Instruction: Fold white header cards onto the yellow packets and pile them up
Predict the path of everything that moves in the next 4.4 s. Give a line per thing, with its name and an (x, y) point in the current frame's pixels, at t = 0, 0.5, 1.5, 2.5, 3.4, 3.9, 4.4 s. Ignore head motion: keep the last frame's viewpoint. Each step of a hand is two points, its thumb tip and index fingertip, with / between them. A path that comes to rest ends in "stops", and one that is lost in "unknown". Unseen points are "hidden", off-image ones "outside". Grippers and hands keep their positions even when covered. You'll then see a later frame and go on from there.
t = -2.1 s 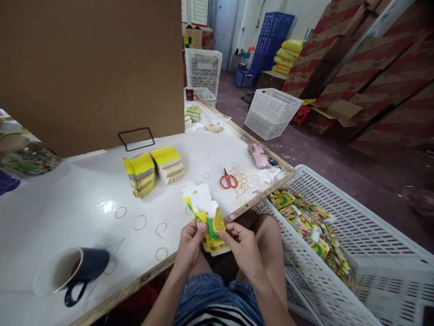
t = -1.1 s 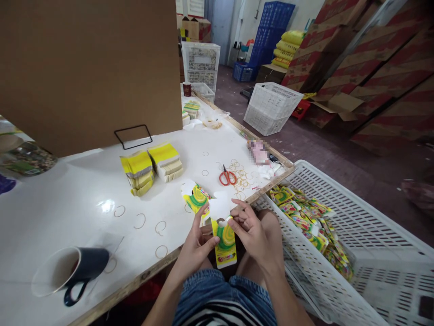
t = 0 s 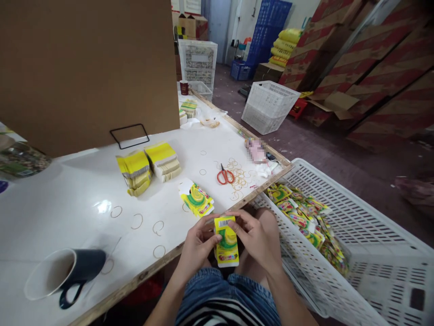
yellow printed card packet: (197, 198) (197, 198) (210, 225) (218, 227) (223, 237) stops
left hand: (226, 237)/(222, 218) (208, 221)/(205, 205) (206, 229)/(213, 214) (214, 228)/(205, 208) (222, 236)/(219, 219) (220, 234)/(219, 215) (222, 236)/(221, 219)
right hand: (228, 222)/(224, 217) (238, 201)/(236, 196) (216, 227)/(215, 221) (223, 224)/(225, 207) (228, 224)/(223, 217) (227, 227)/(224, 215) (229, 220)/(226, 217)

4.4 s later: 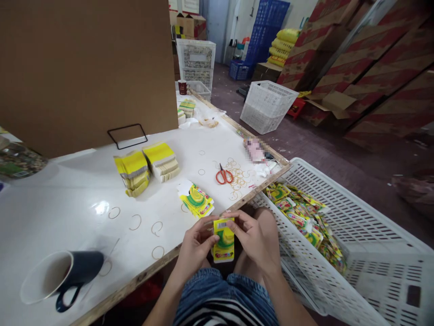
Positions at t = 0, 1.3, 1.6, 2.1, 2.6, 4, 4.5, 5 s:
yellow printed card packet: (224, 240) (267, 199) hidden hidden hidden hidden hidden hidden
yellow printed card packet: (196, 198) (196, 198) (196, 198) (203, 207) (210, 226) (222, 240) (222, 237) (226, 239)
left hand: (222, 236)/(220, 219) (209, 226)/(208, 211) (202, 223)/(202, 210) (193, 217)/(191, 209) (204, 227)/(212, 215) (218, 235)/(213, 213) (220, 232)/(218, 215) (223, 231)/(225, 221)
right hand: (228, 221)/(225, 217) (269, 205)/(268, 201) (220, 200)/(218, 196) (215, 208)/(215, 207) (215, 226)/(214, 220) (230, 218)/(225, 210) (224, 225)/(222, 215) (235, 223)/(231, 222)

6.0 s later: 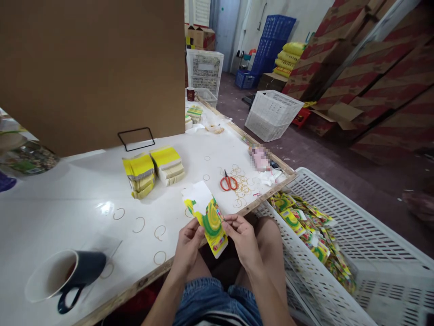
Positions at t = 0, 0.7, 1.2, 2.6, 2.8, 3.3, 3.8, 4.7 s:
yellow printed card packet: (211, 222) (223, 227) (234, 256) (292, 216) hidden hidden hidden hidden
yellow printed card packet: hidden (204, 205) (204, 205) (204, 205) (204, 205) (215, 214) (223, 236) (243, 255)
left hand: (205, 227)/(209, 215) (216, 228)/(206, 216) (226, 248)/(222, 231) (214, 231)/(212, 213) (209, 231)/(211, 216) (204, 224)/(200, 209) (214, 236)/(219, 222) (226, 251)/(221, 231)
right hand: (223, 222)/(223, 219) (226, 231)/(226, 234) (234, 230)/(229, 233) (273, 213)/(275, 206) (239, 208)/(237, 204) (223, 214)/(223, 213) (221, 234)/(220, 227) (234, 230)/(229, 232)

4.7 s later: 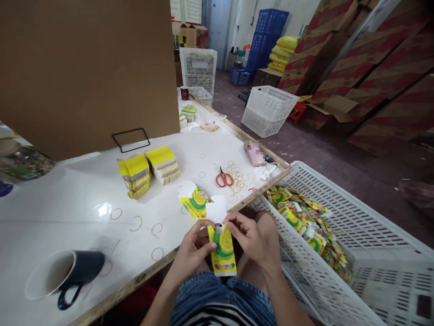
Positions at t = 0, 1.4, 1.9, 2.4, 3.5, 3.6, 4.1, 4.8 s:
yellow printed card packet: (221, 242) (231, 250) (235, 233) (232, 240) hidden hidden hidden hidden
yellow printed card packet: (195, 201) (195, 201) (195, 201) (195, 201) (203, 205) (205, 213) (208, 233) (213, 225)
left hand: (219, 245)/(214, 226) (219, 234)/(225, 230) (220, 241)/(226, 234) (220, 239)/(227, 232) (197, 220)/(194, 210) (197, 219)/(193, 207) (206, 234)/(217, 221) (215, 231)/(202, 210)
right hand: (227, 224)/(223, 226) (231, 226)/(230, 224) (233, 236)/(231, 231) (234, 232)/(230, 229) (220, 209)/(219, 207) (222, 215)/(222, 211) (218, 233)/(218, 228) (224, 233)/(226, 220)

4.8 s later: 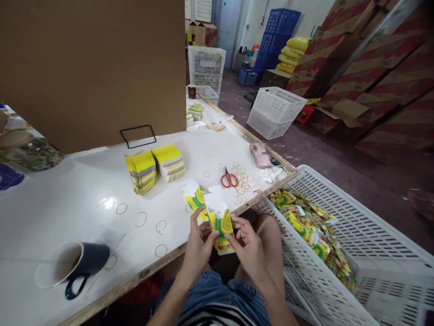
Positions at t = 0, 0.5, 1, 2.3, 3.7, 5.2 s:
yellow printed card packet: (220, 225) (231, 244) (227, 236) hidden hidden hidden
yellow printed card packet: (196, 199) (196, 199) (196, 199) (202, 202) (213, 225) (229, 246)
left hand: (220, 230)/(207, 209) (228, 247)/(218, 217) (226, 238)/(224, 221) (210, 227)/(216, 216) (213, 224)/(213, 222) (225, 241)/(224, 225)
right hand: (228, 234)/(231, 220) (236, 227)/(234, 228) (233, 229)/(230, 218) (216, 204)/(216, 203) (221, 233)/(223, 238) (232, 234)/(229, 224)

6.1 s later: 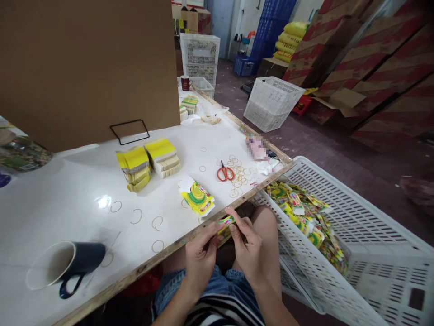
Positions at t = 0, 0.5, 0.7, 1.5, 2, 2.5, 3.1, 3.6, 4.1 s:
yellow printed card packet: (224, 225) (280, 202) hidden hidden hidden hidden hidden hidden hidden
yellow printed card packet: (197, 196) (197, 196) (197, 196) (208, 220) (212, 215) (222, 244) (220, 232) (224, 238) (257, 206)
left hand: (218, 237)/(223, 225) (211, 221)/(209, 204) (209, 220)/(211, 204) (201, 226)/(214, 213) (209, 218)/(194, 205) (220, 240)/(215, 219) (218, 232)/(218, 215) (223, 238)/(222, 219) (208, 221)/(210, 206)
right hand: (233, 226)/(229, 210) (275, 208)/(275, 201) (235, 197)/(235, 189) (218, 221)/(218, 219) (219, 223)/(221, 226) (227, 222)/(225, 226) (226, 228)/(222, 213) (231, 221)/(227, 217) (261, 211)/(257, 206)

